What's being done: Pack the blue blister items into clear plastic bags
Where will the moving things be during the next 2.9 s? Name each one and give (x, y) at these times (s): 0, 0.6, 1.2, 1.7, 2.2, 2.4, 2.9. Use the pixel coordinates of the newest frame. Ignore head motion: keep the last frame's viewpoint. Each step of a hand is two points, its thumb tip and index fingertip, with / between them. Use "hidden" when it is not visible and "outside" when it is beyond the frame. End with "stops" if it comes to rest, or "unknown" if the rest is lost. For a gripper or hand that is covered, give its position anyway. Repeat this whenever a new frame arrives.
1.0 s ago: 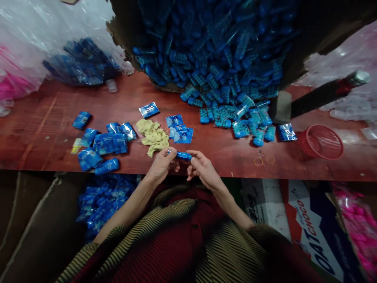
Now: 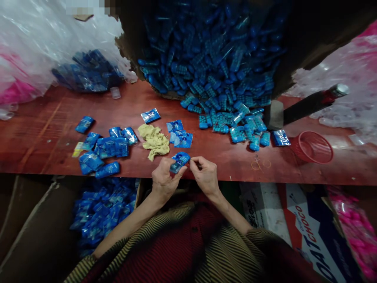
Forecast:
blue container in printed sleeve: (179, 162) (180, 163) (170, 159) (169, 163) (114, 150) (123, 150) (123, 150)
left hand: (185, 168)/(176, 165) (184, 170)/(177, 165) (171, 160)/(165, 156) (171, 163)/(165, 158) (106, 144)/(74, 133) (123, 145)/(110, 134) (166, 149)/(163, 140)
right hand: (192, 161)/(188, 165) (195, 162)/(193, 167) (179, 162)/(178, 154) (174, 163)/(175, 163) (176, 154)/(175, 149) (157, 155)/(160, 139) (171, 148)/(166, 142)

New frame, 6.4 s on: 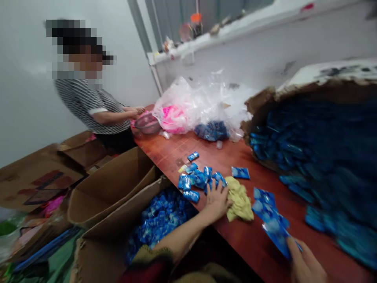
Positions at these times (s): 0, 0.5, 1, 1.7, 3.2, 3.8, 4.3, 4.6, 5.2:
blue printed plastic sleeve: (281, 242) (274, 233) (279, 232) (282, 233) (276, 232) (279, 234) (277, 238) (280, 235) (263, 222)
blue printed plastic sleeve: (274, 224) (274, 214) stops
blue-capped clear blister container: (336, 222) (336, 222) (336, 222) (336, 222) (336, 222) (336, 222) (336, 222) (336, 222) (319, 226)
crumpled yellow cloth: (239, 200) (239, 188) (241, 194) stops
left hand: (231, 201)/(227, 186) (244, 197)/(241, 196) (279, 228)/(271, 230) (281, 231)/(276, 231) (275, 232)/(268, 228) (280, 235)/(273, 233) (281, 236)/(275, 235) (278, 232)/(275, 238) (256, 216)/(260, 226)
right hand: (285, 234)/(283, 237) (286, 234)/(283, 240) (287, 230)/(282, 233) (296, 231)/(291, 245) (291, 240)/(284, 241) (286, 237)/(285, 240) (284, 235)/(284, 243) (296, 235)/(289, 245) (303, 225)/(304, 219)

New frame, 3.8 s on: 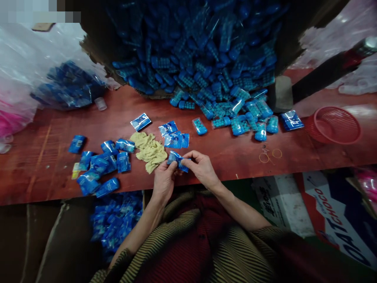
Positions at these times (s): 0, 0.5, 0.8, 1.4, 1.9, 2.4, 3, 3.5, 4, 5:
blue printed plastic sleeve: (178, 161) (178, 166) (178, 162) (171, 159) (170, 158) (170, 158) (175, 159) (173, 164) stops
blue-capped clear blister container: (200, 127) (200, 127) (200, 127) (197, 131) (192, 159) (191, 165) (190, 164) (183, 170) stops
left hand: (178, 161)/(177, 162) (178, 163)/(179, 163) (176, 161)/(178, 165) (166, 158)/(170, 164) (165, 157)/(171, 162) (164, 156)/(171, 160) (170, 158)/(171, 158) (175, 160)/(174, 160) (177, 162)/(179, 159) (182, 162)/(180, 164)
right hand: (181, 161)/(183, 162) (179, 160)/(183, 164) (184, 154)/(186, 163) (193, 136)/(194, 130) (191, 165)/(186, 156) (190, 169)/(184, 158) (188, 169)/(185, 156) (185, 173)/(180, 159) (184, 187)/(180, 152) (183, 175)/(183, 164)

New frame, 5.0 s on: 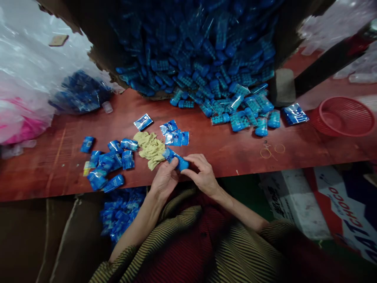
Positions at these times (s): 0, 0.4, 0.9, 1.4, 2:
blue printed plastic sleeve: (174, 159) (178, 162) (180, 164) (181, 162) (89, 192)
blue-capped clear blister container: (179, 162) (182, 166) (182, 166) (183, 163) (89, 192)
left hand: (180, 157)/(179, 160) (181, 166)/(187, 162) (184, 170)/(191, 166) (185, 165)/(191, 164) (78, 199)/(94, 181)
right hand: (181, 170)/(181, 159) (182, 185)/(179, 150) (183, 185)/(178, 151) (183, 177)/(182, 148) (179, 157)/(174, 150)

